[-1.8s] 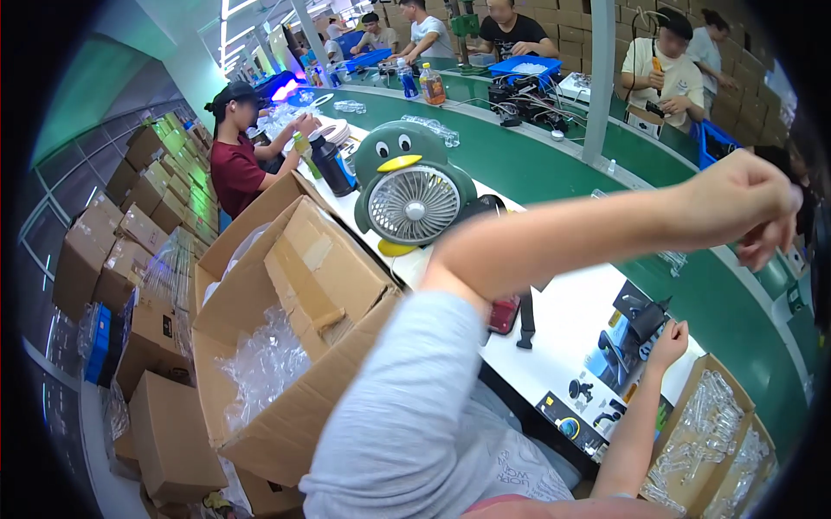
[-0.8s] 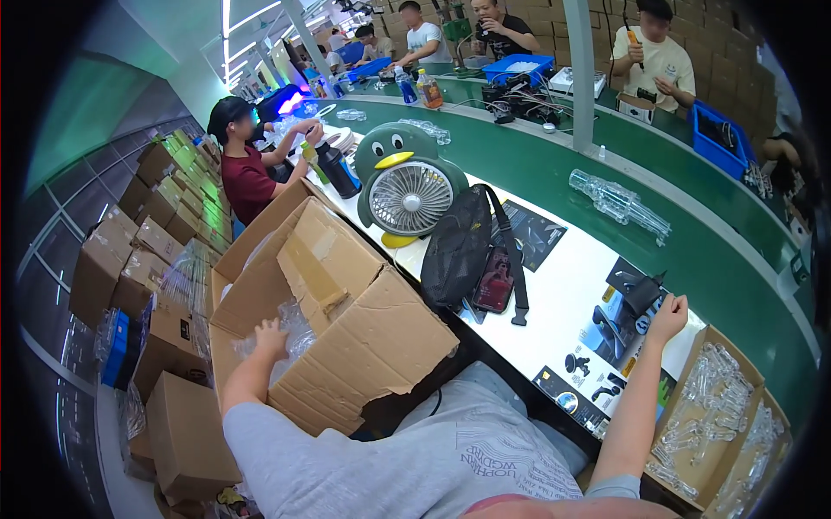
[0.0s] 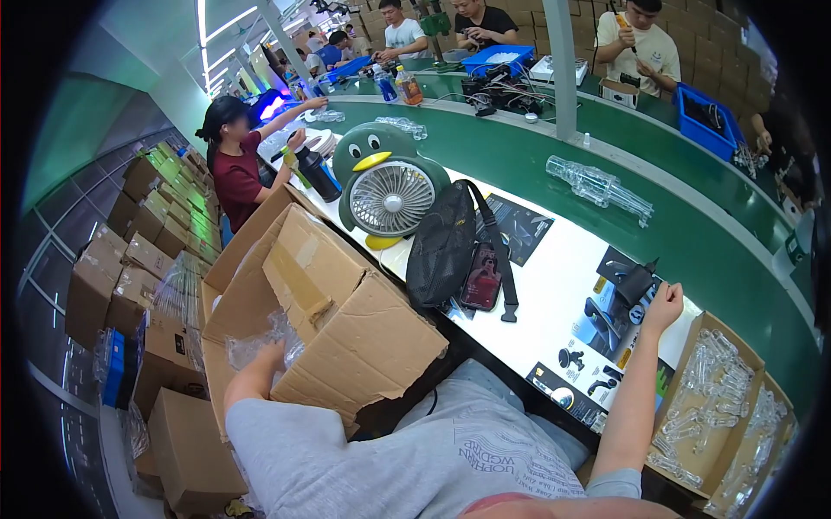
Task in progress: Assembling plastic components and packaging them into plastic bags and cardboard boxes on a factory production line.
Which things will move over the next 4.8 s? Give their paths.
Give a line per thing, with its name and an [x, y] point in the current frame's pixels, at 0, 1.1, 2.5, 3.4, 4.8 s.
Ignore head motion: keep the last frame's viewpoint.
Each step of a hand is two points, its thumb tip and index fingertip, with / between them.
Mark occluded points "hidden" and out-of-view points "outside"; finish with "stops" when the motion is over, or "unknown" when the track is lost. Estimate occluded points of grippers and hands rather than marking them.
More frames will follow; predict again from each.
clear plastic barrel part: hidden hidden [512, 157] [532, 193] [523, 232]
clear plastic bag: hidden hidden [513, 152] [534, 182] [522, 225]
left hand: [281, 373]/[281, 340] [271, 350]/[270, 329] [549, 218]/[541, 205] [517, 236]/[513, 231] [505, 226]/[522, 202]
right hand: [666, 281]/[667, 301] [667, 283]/[669, 302] [565, 299]/[578, 265] [580, 244]/[581, 241] [554, 287]/[580, 253]

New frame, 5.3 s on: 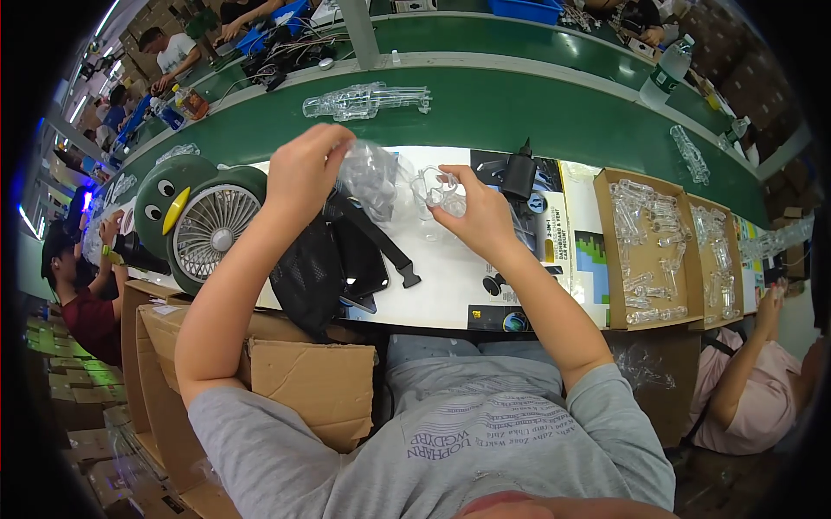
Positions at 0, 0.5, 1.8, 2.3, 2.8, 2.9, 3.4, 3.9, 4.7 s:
clear plastic barrel part: [441, 195] [430, 191] [405, 221] stops
clear plastic bag: [369, 175] [329, 128] [477, 275] [481, 269] [473, 270] [469, 273] [470, 268] [454, 278] [454, 282]
taped cardboard box flap: [203, 349] [203, 349] [203, 349] [152, 337] [182, 385] [188, 394] stops
left hand: [344, 146]/[345, 139] [260, 97]/[260, 82] [226, 404]/[221, 397] [117, 373]/[104, 335] unknown
right hand: [437, 209]/[445, 172] [434, 210]/[445, 167] [503, 243]/[535, 257] [506, 242]/[535, 256] [495, 251]/[524, 261] [494, 252]/[521, 262] [495, 249]/[521, 259] [479, 249]/[510, 262] [478, 256]/[512, 267]

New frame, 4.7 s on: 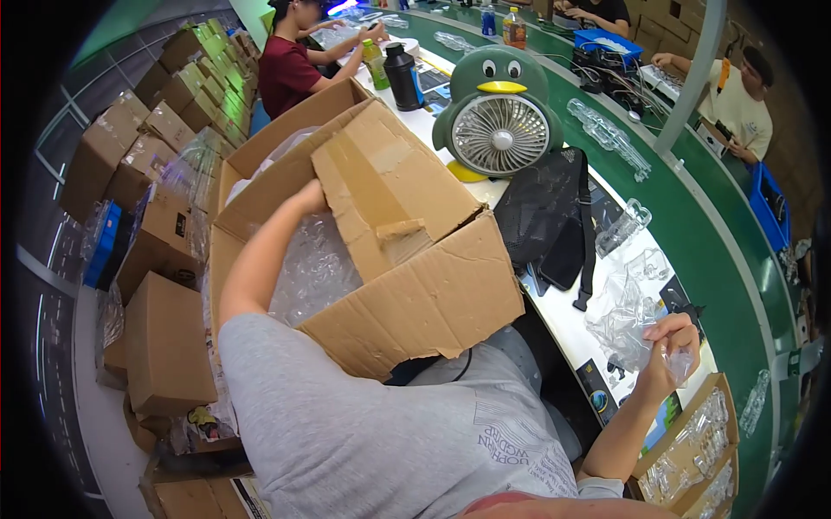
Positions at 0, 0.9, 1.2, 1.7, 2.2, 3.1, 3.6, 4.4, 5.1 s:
clear plastic barrel part: hidden hidden hidden hidden hidden [570, 207] [649, 258] [645, 242] [644, 241]
clear plastic barrel part: hidden hidden hidden hidden hidden hidden [690, 348] [687, 331] [671, 328]
clear plastic bag: [632, 330] [629, 327] [626, 329] [629, 331] [627, 333] [633, 284] [677, 339] [668, 327] [660, 328]
clear plastic bag: hidden hidden hidden hidden [282, 243] [567, 196] [648, 251] [644, 236] [644, 236]
left hand: [343, 196]/[343, 188] [331, 207]/[334, 202] [281, 188]/[283, 188] [284, 211]/[284, 217] [270, 237]/[268, 234] [554, 159]/[547, 150] [688, 230]/[676, 236] [662, 178]/[659, 193] [659, 180]/[657, 194]
right hand: [656, 330]/[667, 352] [656, 327]/[668, 350] [651, 327]/[662, 349] [657, 341]/[665, 357] [655, 340]/[663, 358] [617, 277]/[681, 210] [679, 345]/[690, 340] [676, 329]/[685, 320] [674, 316]/[684, 314]

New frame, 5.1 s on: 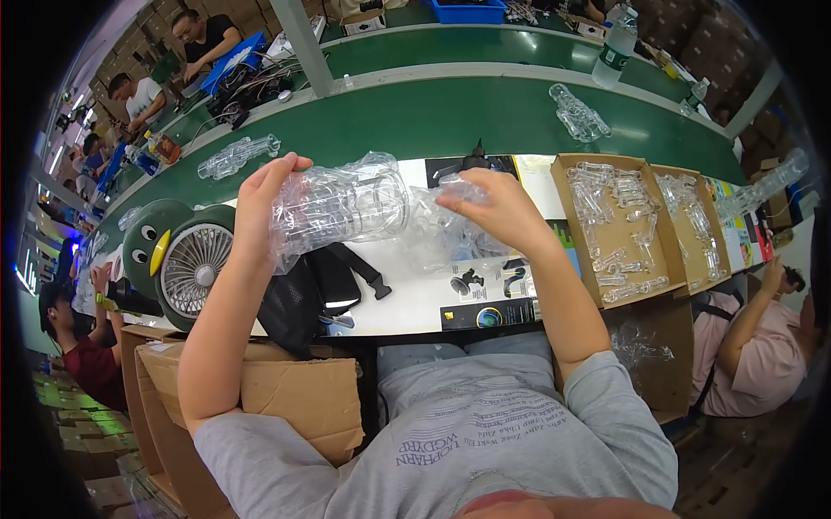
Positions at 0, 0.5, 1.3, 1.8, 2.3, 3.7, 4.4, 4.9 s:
clear plastic barrel part: [340, 208] [350, 248] [360, 265] [375, 268] [383, 255] [392, 274] [387, 281] [385, 287]
clear plastic barrel part: [441, 234] [442, 224] [430, 219] stops
clear plastic bag: [452, 223] [454, 221] [479, 167] [467, 292] [493, 255] [503, 240] [505, 239] [480, 243]
clear plastic bag: [335, 205] [343, 243] [354, 261] [375, 264] [387, 256] [395, 264] [395, 274] [398, 237]
left hand: [289, 156]/[305, 164] [327, 182]/[341, 191] [350, 203]/[363, 205] [373, 241]/[379, 238] [351, 211]/[365, 227] [327, 282]/[328, 285] [340, 281]/[340, 279] [356, 293]/[362, 262]
right hand: [449, 202]/[458, 184] [445, 204]/[449, 191] [521, 138]/[514, 130] [449, 290]/[433, 253] [420, 266]/[403, 266] [410, 265]/[406, 253] [419, 268]/[403, 259] [452, 243]/[437, 228]

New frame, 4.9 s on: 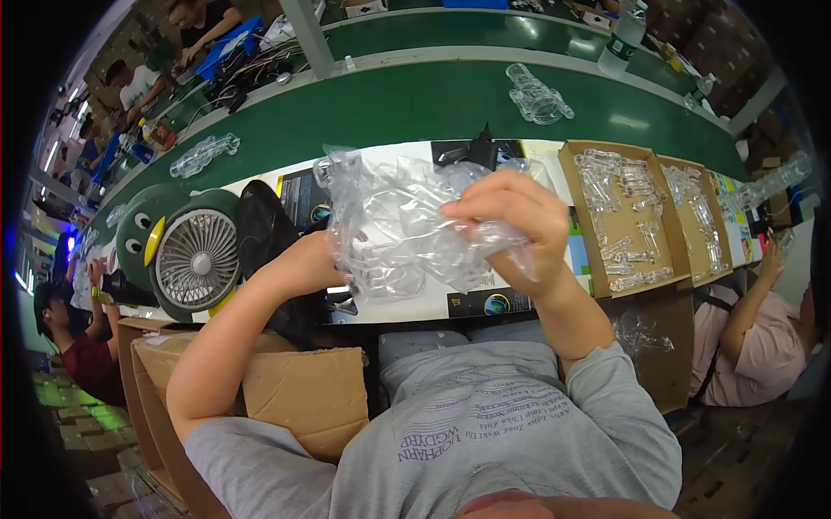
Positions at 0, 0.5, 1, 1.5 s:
clear plastic bag: [487, 227] [716, 388] [623, 358] [623, 358]
clear plastic bag: [403, 221] [721, 368] [635, 351] [635, 351]
left hand: [357, 279]/[363, 247] [334, 230]/[344, 218] [391, 295]/[399, 241] [352, 285]/[350, 254]
right hand: [464, 227]/[450, 210] [746, 321]/[739, 317] [640, 341]/[645, 333] [534, 184]/[509, 161]

